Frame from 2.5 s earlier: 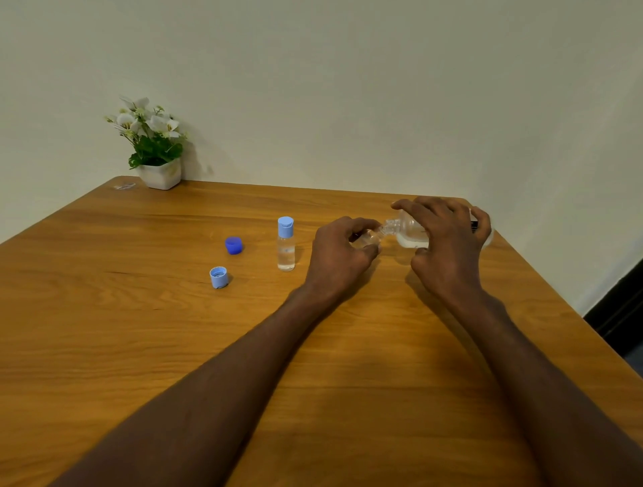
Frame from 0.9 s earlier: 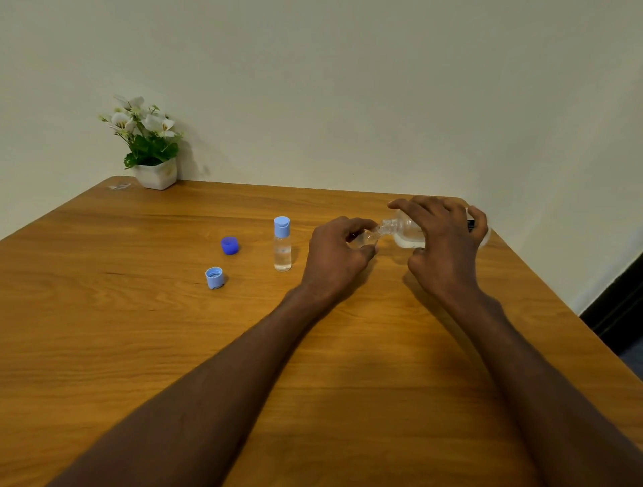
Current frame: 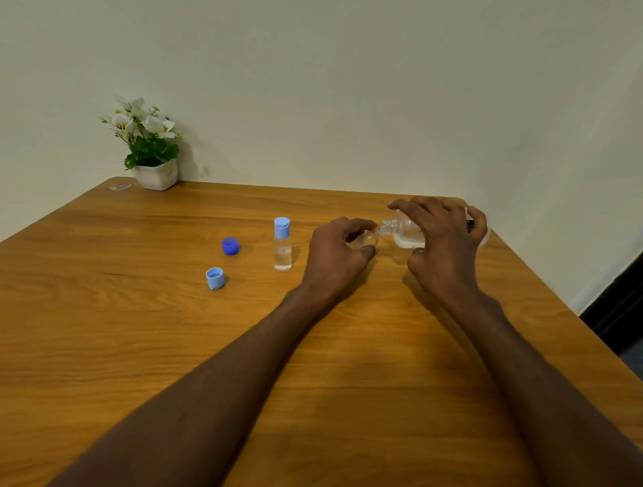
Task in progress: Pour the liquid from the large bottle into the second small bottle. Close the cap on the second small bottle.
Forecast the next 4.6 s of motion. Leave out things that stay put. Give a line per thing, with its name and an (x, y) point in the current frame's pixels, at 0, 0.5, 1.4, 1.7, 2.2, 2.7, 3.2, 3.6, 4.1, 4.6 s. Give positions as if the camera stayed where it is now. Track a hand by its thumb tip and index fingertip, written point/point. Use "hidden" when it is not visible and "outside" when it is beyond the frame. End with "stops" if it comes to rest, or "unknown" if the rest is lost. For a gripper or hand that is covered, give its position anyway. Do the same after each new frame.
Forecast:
large clear Renu bottle: (435, 230) (428, 231) (416, 230) (419, 226) stops
small clear bottle: (361, 242) (366, 240) (367, 243) (364, 243) (287, 264) (156, 278) (140, 280) (291, 274) (348, 252) (350, 258)
light blue cap: (215, 278) (215, 278) (215, 278) (215, 278) (215, 278) (215, 278) (270, 275) (369, 246) (362, 226) (359, 234)
left hand: (376, 244)/(371, 218) (379, 241)/(374, 221) (377, 237)/(369, 220) (375, 237)/(367, 220) (297, 261)/(293, 242) (167, 271)/(155, 248) (147, 267)/(139, 248) (304, 272)/(295, 246) (357, 246)/(352, 226) (357, 255)/(356, 234)
right hand: (414, 256)/(397, 202) (413, 257)/(401, 199) (391, 228)/(438, 187) (435, 213)/(454, 205) (366, 262)/(374, 262) (204, 288)/(207, 252) (259, 286)/(246, 270) (363, 258)/(360, 234) (368, 230)/(362, 208) (362, 237)/(358, 214)

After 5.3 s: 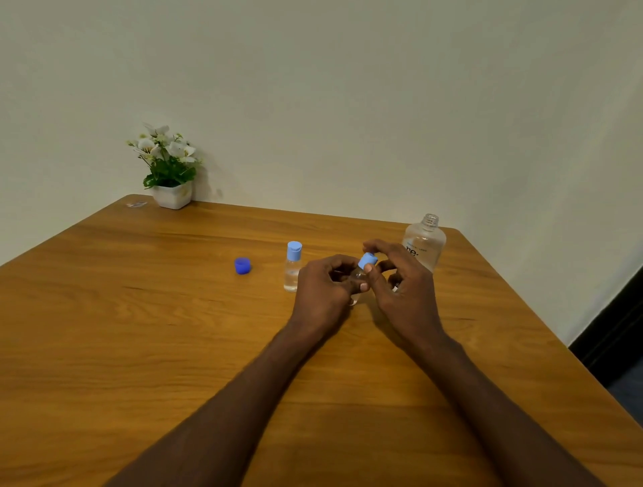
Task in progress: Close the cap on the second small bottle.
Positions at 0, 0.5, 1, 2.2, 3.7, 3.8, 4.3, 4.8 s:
right hand: (368, 266)/(368, 244) (367, 265)/(371, 245) (368, 267)/(372, 248) (375, 263)/(377, 245) (369, 266)/(378, 240) (373, 267)/(379, 237) (373, 266)/(375, 249) (372, 266)/(375, 248)

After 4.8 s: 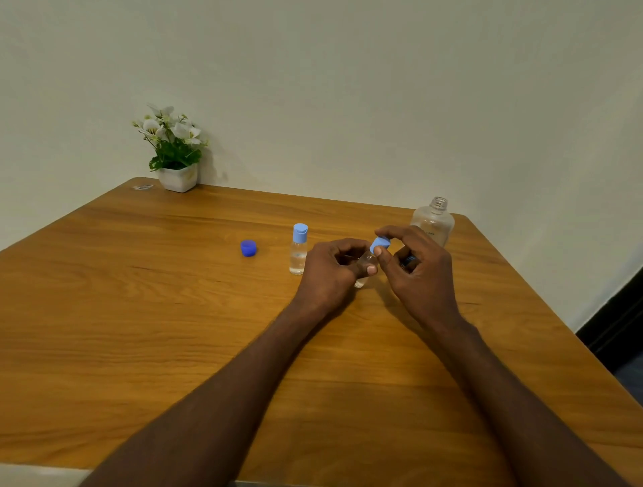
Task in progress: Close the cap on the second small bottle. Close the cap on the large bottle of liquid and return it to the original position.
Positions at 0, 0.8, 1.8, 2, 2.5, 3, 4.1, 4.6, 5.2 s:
light blue cap: (380, 245) (381, 244) (379, 246) (379, 247) (378, 247) (377, 248) (370, 247) stops
left hand: (372, 264)/(373, 245) (371, 266)/(372, 246) (372, 267)/(371, 247) (371, 268)/(371, 248) (370, 267)/(370, 247) (370, 267)/(373, 248) (356, 270)/(347, 254) (383, 268)/(360, 234) (346, 229)/(344, 239)
right hand: (378, 248)/(382, 230) (378, 247)/(386, 221) (378, 250)/(390, 218) (380, 251)/(389, 216) (377, 251)/(388, 215) (373, 253)/(384, 218) (363, 247)/(372, 239) (420, 222)/(439, 210) (420, 231)/(451, 221)

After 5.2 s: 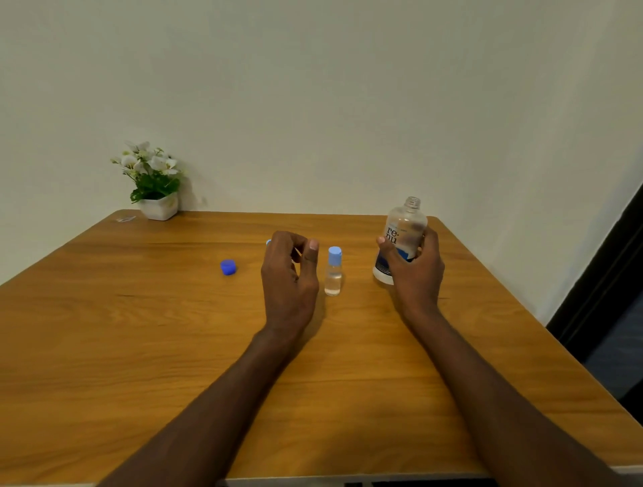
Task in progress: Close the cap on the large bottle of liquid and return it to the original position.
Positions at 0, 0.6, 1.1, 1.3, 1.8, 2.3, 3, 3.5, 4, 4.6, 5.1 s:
large clear Renu bottle: (401, 243) (288, 271) (255, 287) (257, 288) (257, 289) (262, 288) (261, 293) (260, 294) (259, 294) (245, 293) (191, 239)
dark blue cap: (228, 267) (228, 267) (229, 271) (228, 271) (230, 231) (255, 235) (261, 238) (262, 240) (261, 239) (248, 235) (193, 191)
left hand: (310, 240)/(309, 250) (233, 269)/(228, 241) (232, 272)/(235, 266) (223, 262)/(222, 254) (225, 225)/(221, 221) (263, 242)/(256, 223) (257, 249)/(256, 225) (257, 251)/(256, 230) (256, 252)/(257, 232) (178, 266)/(183, 259) (159, 242)/(158, 233)
right hand: (382, 236)/(411, 224) (267, 267)/(300, 237) (233, 290)/(267, 249) (233, 293)/(268, 251) (231, 294)/(269, 251) (241, 298)/(279, 241) (236, 305)/(278, 223) (237, 300)/(269, 223) (233, 305)/(286, 231) (218, 302)/(268, 241) (170, 240)/(211, 204)

